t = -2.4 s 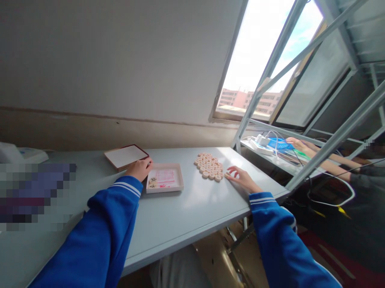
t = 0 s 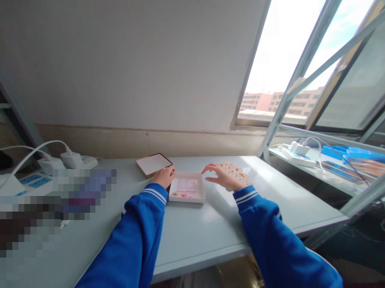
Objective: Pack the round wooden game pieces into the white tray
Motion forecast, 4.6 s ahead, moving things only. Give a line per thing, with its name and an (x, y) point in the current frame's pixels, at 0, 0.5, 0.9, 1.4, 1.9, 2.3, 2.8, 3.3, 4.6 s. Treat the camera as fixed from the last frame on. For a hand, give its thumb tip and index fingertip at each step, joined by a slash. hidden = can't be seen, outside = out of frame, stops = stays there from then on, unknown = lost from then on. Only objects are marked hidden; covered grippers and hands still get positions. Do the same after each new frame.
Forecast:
folded pink and white sheet: (186, 187) (186, 187) (186, 187) (186, 187) (185, 187) (214, 187) (224, 205) (224, 208) (204, 191)
round wooden game piece: (174, 194) (185, 182) (216, 174) hidden hidden hidden hidden hidden hidden
left hand: (174, 172)/(175, 173) (174, 171)/(174, 173) (172, 171)/(173, 173) (172, 171)/(172, 173) (172, 171)/(173, 173) (173, 170)/(173, 173) (174, 160)/(177, 161) (187, 169)/(188, 170) (181, 166)/(181, 166)
right hand: (206, 180)/(202, 176) (187, 188)/(185, 181) (216, 174)/(215, 169) (211, 172)/(206, 167) (185, 187)/(182, 180) (212, 179)/(209, 181) (226, 189)/(222, 183) (224, 196)/(223, 194) (205, 185)/(206, 184)

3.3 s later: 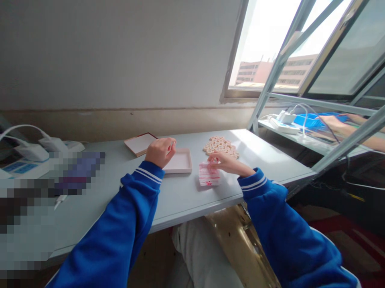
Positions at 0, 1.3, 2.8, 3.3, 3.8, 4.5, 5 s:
folded pink and white sheet: (209, 174) (189, 162) (176, 161) stops
left hand: (172, 144)/(174, 144) (167, 141)/(168, 142) (168, 158)/(171, 148) stops
right hand: (209, 165)/(209, 164) (190, 156)/(192, 156) (182, 155)/(179, 152) (182, 156)/(179, 151) (182, 156)/(179, 155) (202, 145)/(201, 142) (205, 147)/(206, 146)

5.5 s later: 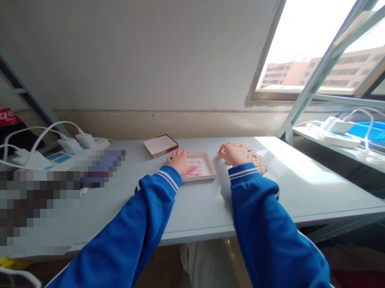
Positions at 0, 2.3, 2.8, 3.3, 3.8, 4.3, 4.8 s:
white tray: (197, 168) (202, 172) stops
round wooden game piece: (219, 154) (188, 160) stops
round wooden game piece: hidden (216, 151) (199, 160) stops
round wooden game piece: hidden hidden hidden (228, 156) (226, 159) (209, 159) (205, 159)
right hand: (220, 153)/(221, 153) (213, 154)/(212, 151) (200, 161)/(199, 158) unknown

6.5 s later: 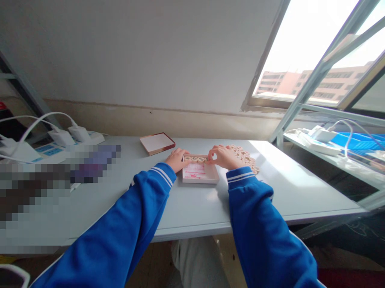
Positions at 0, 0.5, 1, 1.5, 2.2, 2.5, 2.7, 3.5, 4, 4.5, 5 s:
round wooden game piece: hidden hidden (223, 155) (192, 161) (187, 165) stops
round wooden game piece: hidden hidden hidden hidden hidden (225, 158) (205, 155) (195, 164) stops
round wooden game piece: hidden hidden hidden hidden hidden hidden hidden hidden (231, 165) (219, 164) (205, 164)
left hand: (191, 161)/(189, 156) (186, 155)/(186, 153) (186, 155)/(186, 155) (184, 154)/(188, 155) (190, 163)/(189, 154) stops
right hand: (209, 161)/(209, 160) (227, 151)/(227, 150) (223, 154)/(224, 154) (192, 165)/(191, 161) (231, 157)/(229, 154) (226, 155)/(227, 155) (206, 158)/(205, 154) (214, 157)/(213, 156) (232, 162)/(229, 161) unknown

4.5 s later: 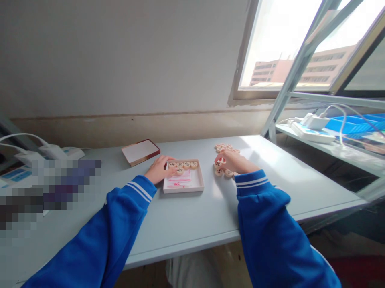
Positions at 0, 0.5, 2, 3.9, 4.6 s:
round wooden game piece: (205, 168) (189, 169) stops
round wooden game piece: hidden hidden (210, 167) (195, 170) (195, 170)
round wooden game piece: hidden hidden hidden (225, 168) (171, 175)
left hand: (177, 168)/(174, 162) (176, 169)/(175, 162) (171, 163)/(172, 161) (177, 169)/(175, 162) (173, 164)/(176, 162)

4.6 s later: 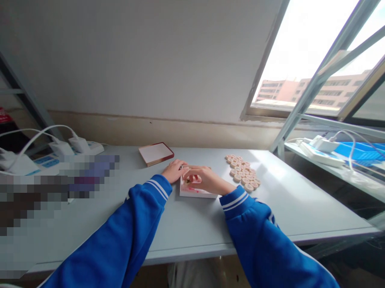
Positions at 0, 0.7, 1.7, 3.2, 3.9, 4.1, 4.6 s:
round wooden game piece: hidden (233, 175) (231, 174) (192, 183) stops
round wooden game piece: hidden hidden hidden (233, 174) (202, 184) stops
left hand: (187, 169)/(188, 167) (190, 180)/(188, 163) (191, 180)/(189, 166) stops
right hand: (188, 183)/(184, 182) (233, 176)/(232, 173) (229, 176)/(231, 175) (233, 172)/(232, 173) (206, 184)/(205, 183) (206, 182)/(205, 185) (234, 169)/(235, 164)

